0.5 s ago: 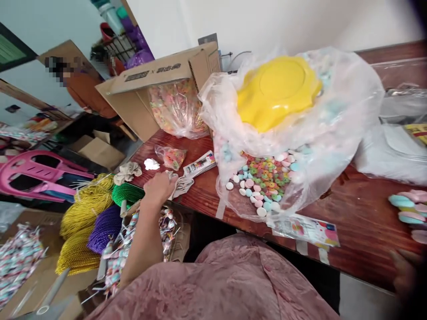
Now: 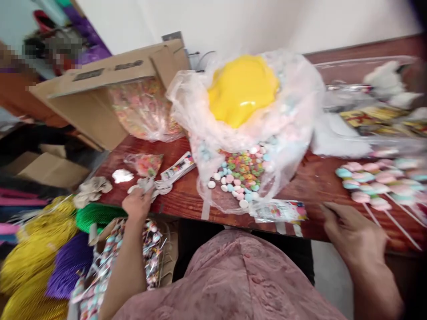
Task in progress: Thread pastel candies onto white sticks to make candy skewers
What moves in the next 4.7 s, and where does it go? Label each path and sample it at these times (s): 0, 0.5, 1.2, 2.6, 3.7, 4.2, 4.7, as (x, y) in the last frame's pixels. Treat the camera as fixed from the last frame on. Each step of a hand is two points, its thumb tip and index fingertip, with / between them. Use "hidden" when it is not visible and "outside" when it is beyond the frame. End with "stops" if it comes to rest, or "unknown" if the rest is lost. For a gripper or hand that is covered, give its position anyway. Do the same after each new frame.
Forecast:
blue, yellow and pink candy skewer: hidden hidden hidden (344, 225) (355, 227) (361, 228) (356, 229)
left hand: (151, 186)/(146, 196) (213, 206)/(218, 193) (288, 213)/(280, 218) (282, 211)/(274, 212) (287, 211)/(277, 215) (287, 213)/(275, 214) (289, 214)/(278, 218)
right hand: (324, 209)/(319, 207) (383, 216)/(377, 212) (377, 216)/(376, 219) (407, 254)/(412, 263) unknown

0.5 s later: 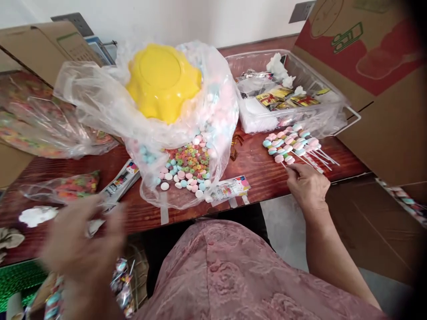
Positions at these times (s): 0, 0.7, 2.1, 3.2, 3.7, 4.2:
left hand: (155, 211)/(155, 197) (234, 190)/(231, 196) (229, 190)/(223, 193) (231, 189)/(224, 195) stops
right hand: (290, 169)/(288, 167) (289, 170)/(290, 172) (301, 190)/(304, 195) unknown

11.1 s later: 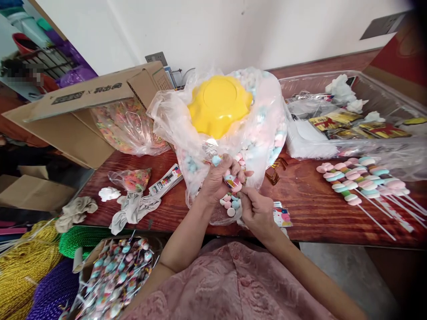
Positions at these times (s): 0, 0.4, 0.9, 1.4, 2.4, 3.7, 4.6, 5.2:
blue, yellow and pink candy skewer: (228, 175) (228, 175) (229, 178) (227, 176) (226, 180) (254, 215) (260, 214) (261, 197)
single printed candy wrapper: (225, 172) (225, 174) (227, 176) (225, 175) (224, 178) (254, 215) (260, 214) (262, 195)
left hand: (231, 153)/(228, 167) (208, 147)/(215, 162) (211, 149)/(221, 160) (205, 149)/(219, 164) (210, 151)/(225, 169) (263, 220)/(249, 230) (259, 218)/(252, 228) (254, 214)/(247, 221)
right hand: (243, 195)/(237, 195) (249, 195)/(243, 190) (248, 195)/(241, 190) (243, 187)/(239, 192) (244, 195)/(238, 195) (253, 202)/(250, 205) (262, 221)/(258, 220) (285, 180)/(280, 183)

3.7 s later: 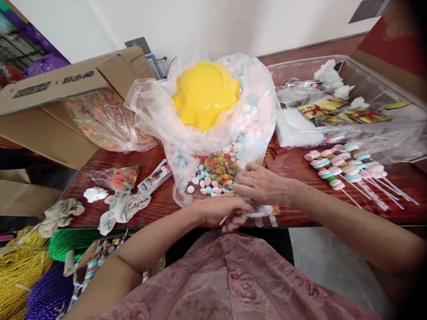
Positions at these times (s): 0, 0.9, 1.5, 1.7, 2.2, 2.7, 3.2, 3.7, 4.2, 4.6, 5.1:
blue, yellow and pink candy skewer: (243, 206) (250, 204) (250, 187) (255, 190) (246, 176) (240, 184) (249, 179) (242, 174) (252, 175) (253, 180) (285, 257)
single printed candy wrapper: (243, 206) (250, 204) (251, 186) (256, 188) (247, 174) (241, 182) (250, 178) (243, 173) (254, 173) (255, 179) (288, 259)
gold twist tie: hidden hidden hidden hidden (281, 165) (291, 168) (272, 180) (228, 190) (233, 190) (236, 195) (244, 226)
left hand: (251, 210)/(237, 221) (248, 208)/(241, 218) (242, 204)/(236, 212) (250, 207)/(250, 212) (245, 198)/(244, 200) (239, 207)/(236, 212) (242, 195)/(238, 203) (234, 192)/(231, 202) (235, 192)/(236, 200) (239, 199)/(236, 206) (241, 238)/(241, 234)
right hand: (242, 193)/(239, 196) (252, 211)/(248, 210) (274, 169)/(270, 173) (278, 160)/(273, 162) (288, 171)/(282, 171) (296, 174)/(291, 176) (276, 192)/(271, 186) (238, 197)/(225, 190) (236, 196)/(237, 195) (239, 203)/(236, 201) (261, 235)/(245, 229)

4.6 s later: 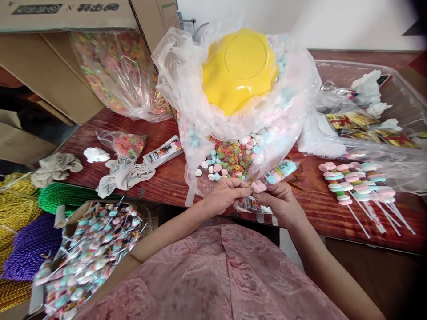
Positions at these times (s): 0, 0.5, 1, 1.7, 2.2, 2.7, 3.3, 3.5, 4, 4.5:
blue, yellow and pink candy skewer: (275, 176) (298, 256) (266, 246) (258, 191) (245, 185) (217, 183) (159, 213) hidden hidden hidden
single printed candy wrapper: (277, 175) (302, 258) (267, 249) (259, 197) (244, 185) (217, 181) (159, 213) hidden hidden hidden
gold twist tie: (252, 188) (256, 218) (249, 211) (259, 177) (260, 192) (210, 199) (169, 205) hidden hidden hidden
left hand: (257, 191)/(248, 198) (254, 230)/(252, 225) (255, 220)/(247, 220) (255, 177)/(256, 160) (233, 171)/(241, 170) (210, 147)/(241, 146) (163, 226)/(168, 216) (118, 232)/(115, 237) (257, 221)/(259, 219) (254, 205)/(254, 204)
right hand: (253, 196)/(249, 193) (272, 230)/(255, 222) (255, 217)/(257, 218) (269, 183)/(263, 188) (262, 191)/(256, 195) (229, 195)/(226, 202) (205, 206)/(199, 199) (231, 199)/(227, 198) (336, 200)/(329, 200) (381, 202)/(379, 201)

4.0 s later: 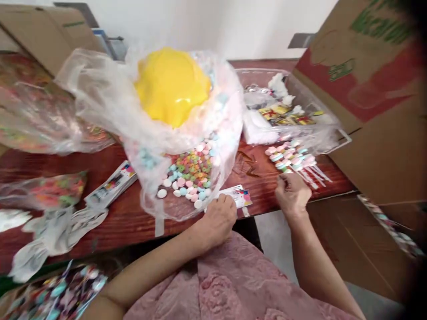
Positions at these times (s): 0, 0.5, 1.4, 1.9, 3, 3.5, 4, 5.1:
pink and green candy skewer: hidden (304, 164) (284, 191) (289, 166) (279, 149) (274, 149) (275, 147) (278, 148)
left hand: (230, 221)/(232, 218) (225, 205)/(227, 205) (226, 209)/(226, 210) (221, 210)/(226, 210) (223, 212)/(226, 211) (224, 213)/(226, 211) (223, 212)/(226, 211) (225, 205)/(227, 205)
right hand: (282, 177)/(279, 179) (310, 168)/(309, 167) (308, 194)/(307, 193) (312, 172)/(310, 173) (291, 146)/(291, 149) (287, 146)/(288, 149) (289, 143)/(289, 145) (292, 147)/(295, 147)

